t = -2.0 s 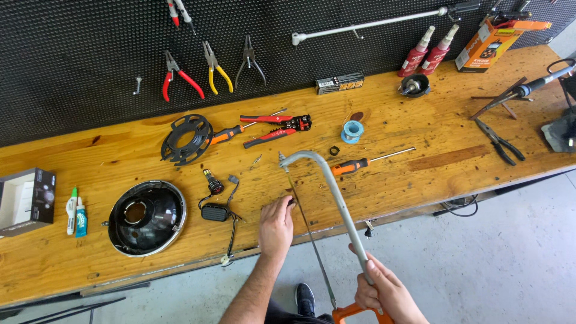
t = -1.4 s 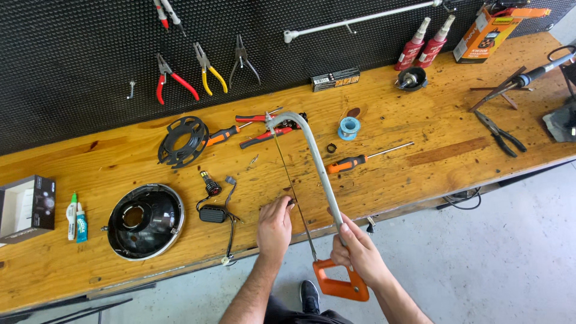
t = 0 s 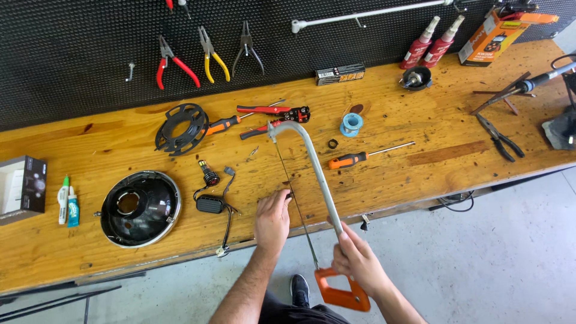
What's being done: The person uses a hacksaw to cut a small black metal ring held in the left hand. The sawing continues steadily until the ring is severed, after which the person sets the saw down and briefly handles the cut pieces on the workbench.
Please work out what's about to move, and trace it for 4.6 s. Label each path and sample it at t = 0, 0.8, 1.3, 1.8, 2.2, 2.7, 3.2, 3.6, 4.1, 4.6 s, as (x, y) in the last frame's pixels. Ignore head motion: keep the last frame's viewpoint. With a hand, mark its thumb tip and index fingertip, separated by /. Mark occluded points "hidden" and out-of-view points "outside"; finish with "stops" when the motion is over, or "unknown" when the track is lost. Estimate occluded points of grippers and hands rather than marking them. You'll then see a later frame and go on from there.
hacksaw with orange handle: (328, 198) (342, 201) (324, 185) (322, 180) (325, 180) (334, 218) (333, 224) (355, 217) (324, 186) (325, 183)
right hand: (342, 234)/(325, 219) (358, 251)/(340, 234) (337, 226)/(323, 207) (336, 222)/(322, 204) (339, 218)/(324, 202) (349, 259)/(333, 244) (353, 269)/(338, 251) (371, 259)/(352, 244) (339, 227)/(324, 209) (341, 223)/(325, 206)

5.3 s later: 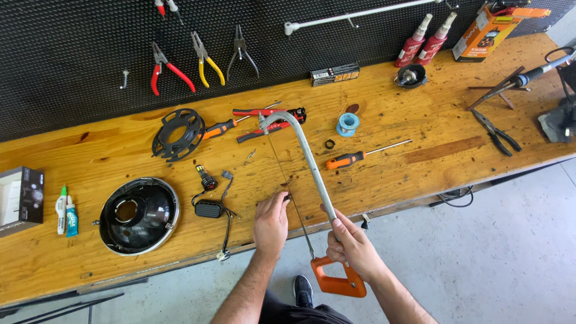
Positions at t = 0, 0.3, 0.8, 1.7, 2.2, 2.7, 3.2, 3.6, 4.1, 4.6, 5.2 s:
hacksaw with orange handle: (320, 184) (329, 208) (337, 212) (318, 176) (326, 204) (337, 222) (343, 217) (336, 207) (337, 207) (336, 211) (343, 224)
right hand: (335, 221)/(320, 207) (343, 242)/(325, 227) (355, 253)/(339, 236) (334, 214)/(319, 198) (341, 238)/(323, 226) (358, 261)/(342, 245) (362, 250)/(344, 235) (355, 242)/(336, 231) (355, 241)/(337, 229) (357, 245)/(339, 232) (367, 262)/(349, 245)

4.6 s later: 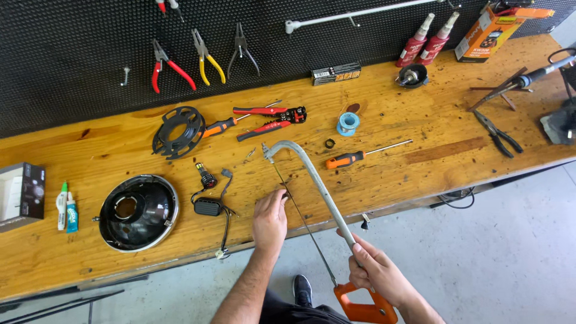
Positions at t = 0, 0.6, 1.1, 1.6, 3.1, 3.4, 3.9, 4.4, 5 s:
hacksaw with orange handle: (335, 211) (341, 224) (326, 188) (321, 182) (343, 236) (350, 213) (322, 186) (332, 220) (341, 225)
right hand: (355, 246)/(337, 232) (365, 262)/(347, 245) (341, 224)/(325, 207) (336, 216)/(320, 201) (371, 279)/(353, 262) (371, 260)/(353, 241) (337, 226)/(323, 211) (353, 260)/(336, 245) (363, 276)/(347, 264)

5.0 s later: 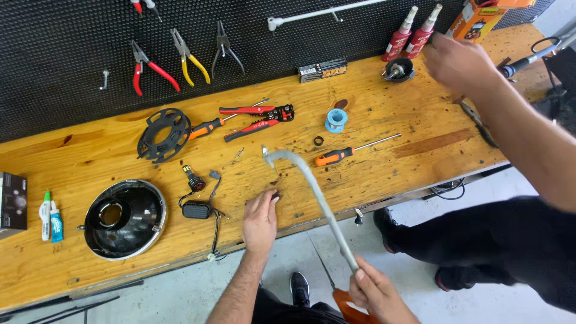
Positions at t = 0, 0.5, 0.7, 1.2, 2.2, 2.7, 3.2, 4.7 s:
hacksaw with orange handle: (332, 221) (318, 204) (319, 207) (330, 237) (327, 217) (303, 210) (308, 210) (312, 189)
small black metal ring: (275, 194) (275, 195) (276, 196) (267, 192) (260, 192) (260, 195) stops
left hand: (275, 199)/(275, 191) (272, 200)/(275, 192) (273, 201)/(275, 193) (268, 195)/(266, 187) (261, 195)/(259, 186) (260, 195)/(261, 188) (258, 195)/(260, 187) (262, 200)/(259, 187)
right hand: (355, 271)/(339, 259) (338, 247)/(325, 228) (338, 249)/(325, 230) (352, 282)/(338, 263) (350, 266)/(333, 245) (331, 259)/(318, 239) (335, 260)/(320, 247) (334, 205)/(334, 193)

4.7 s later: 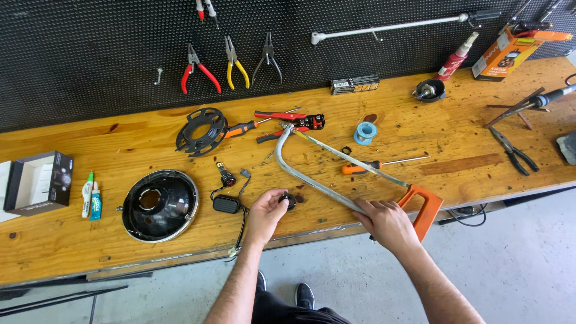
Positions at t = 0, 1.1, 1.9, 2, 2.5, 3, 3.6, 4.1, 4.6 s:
right hand: (357, 214)/(358, 203) (302, 204)/(302, 199) (302, 208)/(300, 204) (302, 209)/(300, 206) (301, 206)/(302, 203) stops

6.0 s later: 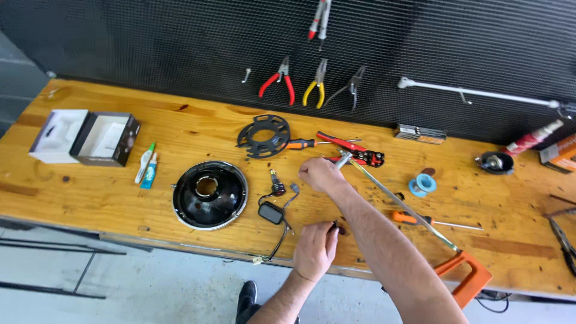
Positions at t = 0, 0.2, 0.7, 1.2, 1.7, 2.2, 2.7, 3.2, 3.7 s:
right hand: (302, 173)/(301, 175) (299, 174)/(300, 175) (321, 180)/(318, 184) (343, 229)/(339, 223) (341, 240)/(340, 237) (344, 235)/(342, 233) (343, 234)/(342, 234) (351, 231)/(345, 231) (347, 232)/(345, 226)

